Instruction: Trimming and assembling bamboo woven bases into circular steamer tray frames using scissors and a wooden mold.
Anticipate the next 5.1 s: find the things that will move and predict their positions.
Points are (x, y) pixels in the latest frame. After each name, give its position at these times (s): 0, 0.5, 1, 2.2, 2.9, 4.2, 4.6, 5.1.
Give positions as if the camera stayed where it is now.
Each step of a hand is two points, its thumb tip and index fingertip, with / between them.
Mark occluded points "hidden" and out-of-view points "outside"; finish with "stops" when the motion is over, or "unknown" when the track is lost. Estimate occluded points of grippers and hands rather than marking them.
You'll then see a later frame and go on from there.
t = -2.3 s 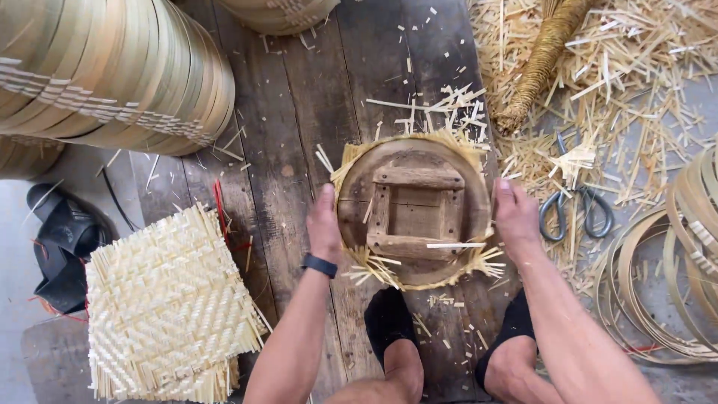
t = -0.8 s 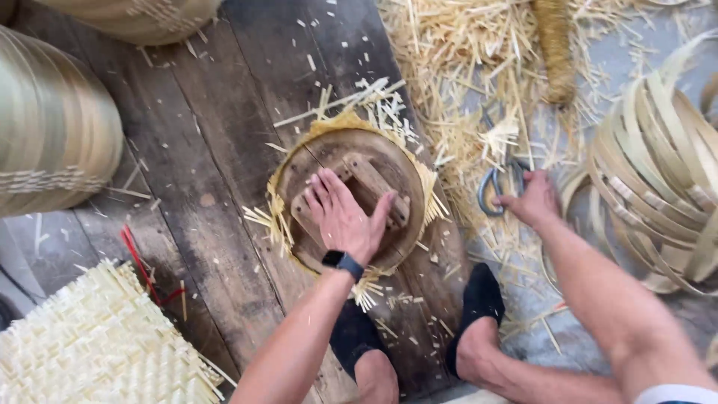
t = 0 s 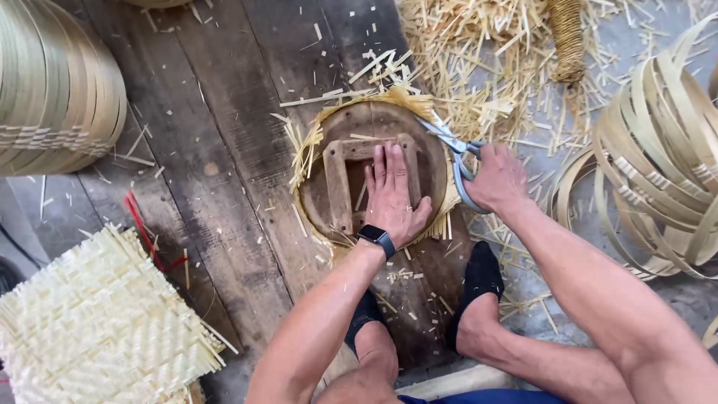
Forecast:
round wooden mold with square base: (372, 174) (383, 179) (386, 175) (386, 166) (392, 171) (386, 172) stops
large metal scissors: (458, 151) (475, 151) (484, 153) (483, 131) (462, 113) (463, 130) (456, 124) (465, 121)
round woven bamboo tray: (372, 174) (383, 179) (387, 175) (387, 166) (393, 170) (386, 172) stops
left hand: (426, 200)/(392, 146) (422, 220)/(415, 155) (414, 226)/(423, 161) (434, 207)/(400, 154) (411, 231)/(409, 169) (436, 197)/(409, 127) (432, 210)/(424, 136) (410, 228)/(441, 161)
right hand: (459, 170)/(483, 156) (490, 166)/(502, 152) (501, 164)/(509, 158) (501, 138)/(512, 140) (478, 124)/(493, 109) (472, 143)/(494, 127) (471, 133)/(487, 112) (482, 128)/(492, 120)

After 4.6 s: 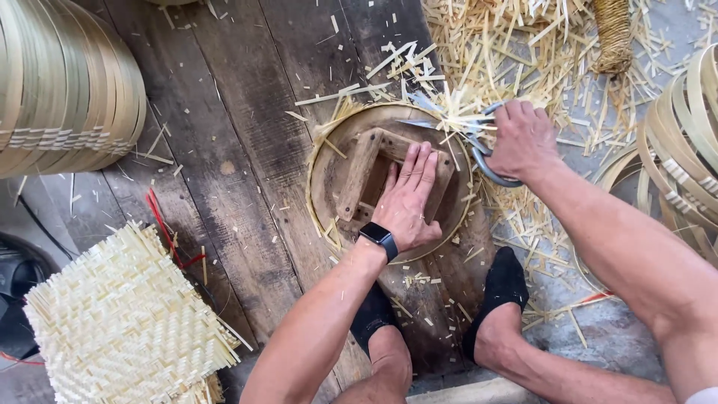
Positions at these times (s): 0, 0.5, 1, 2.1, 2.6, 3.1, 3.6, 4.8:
round wooden mold with square base: (390, 182) (387, 179) (377, 176) (402, 178) (402, 173) (395, 178) (406, 184) (409, 181)
large metal scissors: (468, 129) (477, 125) (458, 117) (480, 112) (475, 104) (528, 103) (559, 120) (559, 120)
round woven bamboo tray: (390, 182) (385, 178) (375, 175) (401, 175) (402, 169) (393, 169) (408, 181) (405, 195)
left hand: (435, 222)/(428, 146) (412, 239)/(445, 172) (441, 198)/(390, 154) (403, 248)/(427, 190) (389, 244)/(421, 200) (408, 89)/(404, 94) (444, 108)/(430, 111) (351, 221)/(344, 220)
right hand: (484, 139)/(502, 117) (496, 133)/(509, 124) (472, 131)/(494, 122) (484, 126)/(513, 105) (489, 124)/(507, 102) (509, 147)/(521, 130) (478, 163)/(484, 166) (473, 212)/(467, 217)

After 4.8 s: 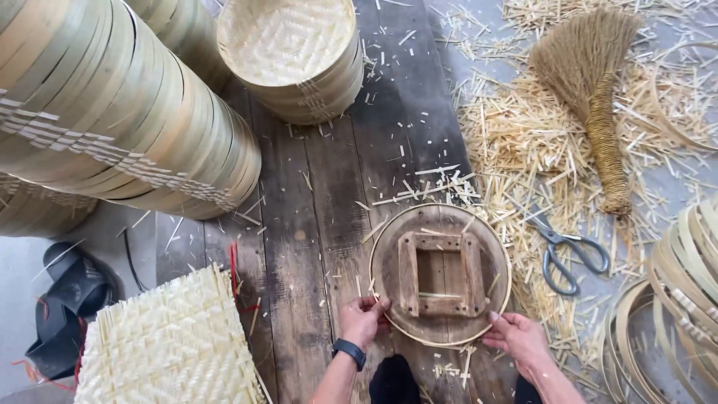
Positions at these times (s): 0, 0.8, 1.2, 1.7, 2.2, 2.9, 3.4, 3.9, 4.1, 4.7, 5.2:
round wooden mold with square base: (440, 275) (461, 316) (485, 317) (481, 311) (514, 297) (479, 294) (456, 269) (437, 268) stops
round woven bamboo tray: (440, 275) (365, 278) (353, 262) (399, 207) (283, 50) (279, 46) (295, 18) stops
square woven bamboo mat: (168, 350) (168, 350) (168, 350) (168, 350) (168, 350) (168, 350) (191, 328) (326, 289) (427, 260) (435, 272) (430, 270)
left hand: (386, 303)/(379, 303) (316, 265)/(324, 262) (413, 279)/(387, 249) (372, 268)/(379, 255) (294, 80)/(305, 82) (300, 97)/(309, 82) (284, 356)/(230, 340) unknown
right hand: (493, 314)/(488, 320) (537, 283)/(497, 273) (567, 304)/(530, 284) (568, 289)/(532, 280) (618, 298)/(594, 285) (564, 304)/(548, 295) (545, 293)/(512, 283) (506, 298)/(492, 311) (549, 243)/(508, 252) (483, 275)/(508, 253) (431, 312)/(436, 272)

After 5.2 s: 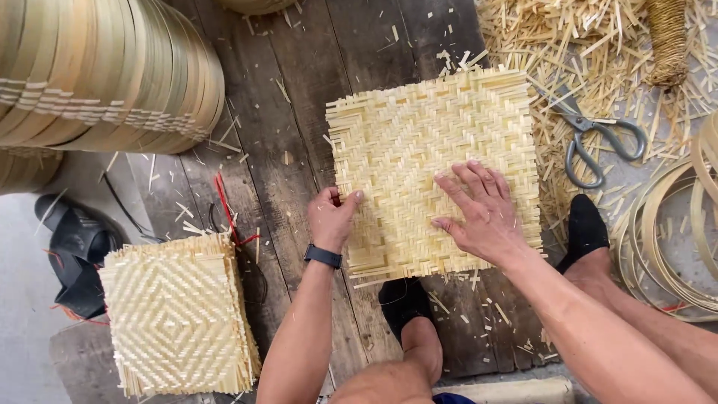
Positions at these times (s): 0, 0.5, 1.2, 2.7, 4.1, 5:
square woven bamboo mat: (432, 177) (502, 189) (442, 174) (456, 168) (424, 180) (424, 180)
thin bamboo hoop: hidden hidden hidden hidden (477, 93) (407, 151)
left hand: (358, 194)/(348, 195) (478, 276)/(482, 263) (375, 182)/(340, 154) (469, 189)/(438, 122) (310, 106)/(325, 134) (335, 174)/(321, 164)
right hand: (435, 223)/(439, 178) (439, 225)/(437, 186) (443, 208)/(443, 165) unknown

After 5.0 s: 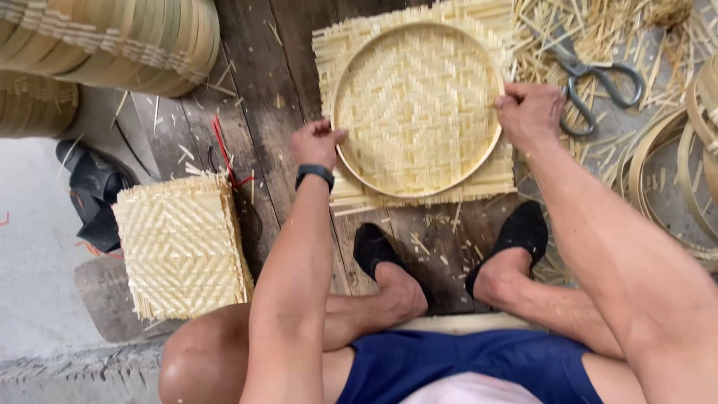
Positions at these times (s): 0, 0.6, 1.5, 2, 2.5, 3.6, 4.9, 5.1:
square woven bamboo mat: (415, 107) (415, 107) (430, 104) (422, 109) (424, 115) (406, 131) (433, 142) (424, 149)
thin bamboo hoop: (417, 110) (424, 129) (421, 137) (411, 137) (421, 128) (406, 134) (433, 144) (424, 150)
left hand: (342, 133)/(328, 123) (348, 142)/(341, 142) (412, 35)/(408, 28) (401, 31)/(401, 23) (414, 21)/(400, 46) (298, 105)/(307, 116) (315, 118)/(368, 122) (339, 115)/(340, 117)
right hand: (499, 100)/(503, 88) (506, 114)/(513, 105) (394, 210)/(397, 162) (401, 189)/(396, 154) (440, 26)/(443, 39) (631, 31)/(603, 29) (541, 93)/(503, 103) (539, 115)/(518, 111)

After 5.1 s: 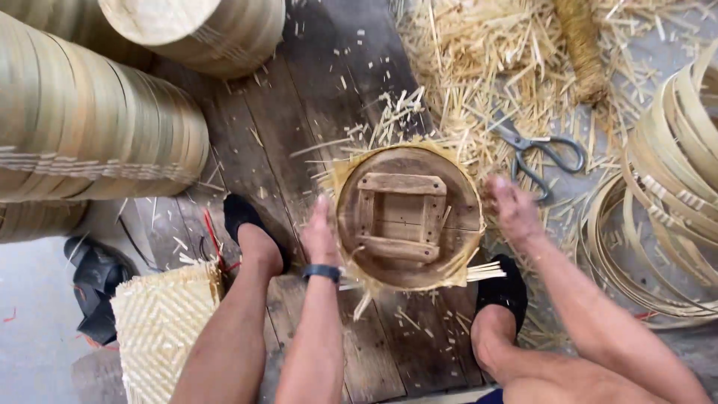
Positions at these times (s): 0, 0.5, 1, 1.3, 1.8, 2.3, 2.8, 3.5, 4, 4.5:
large metal scissors: (524, 145) (515, 153) (518, 204) (490, 191) (503, 184) (508, 178) (484, 173) (510, 176) (505, 179) (498, 172)
left hand: (323, 201)/(330, 196) (426, 190)/(364, 187) (454, 217)/(403, 180) (453, 221)/(407, 180) (449, 236)/(424, 183) (438, 259)/(449, 210) (473, 225)/(417, 199) (459, 263)/(432, 209) (439, 282)/(439, 223) (449, 235)/(407, 192)
right hand: (503, 182)/(489, 175) (526, 199)/(550, 163) (520, 226)/(541, 211) (499, 205)/(523, 192) (516, 186)/(535, 186) (516, 185)/(536, 183) (503, 187)/(524, 171) (527, 183)/(542, 177) (518, 186)/(535, 180) (509, 184)/(532, 171)

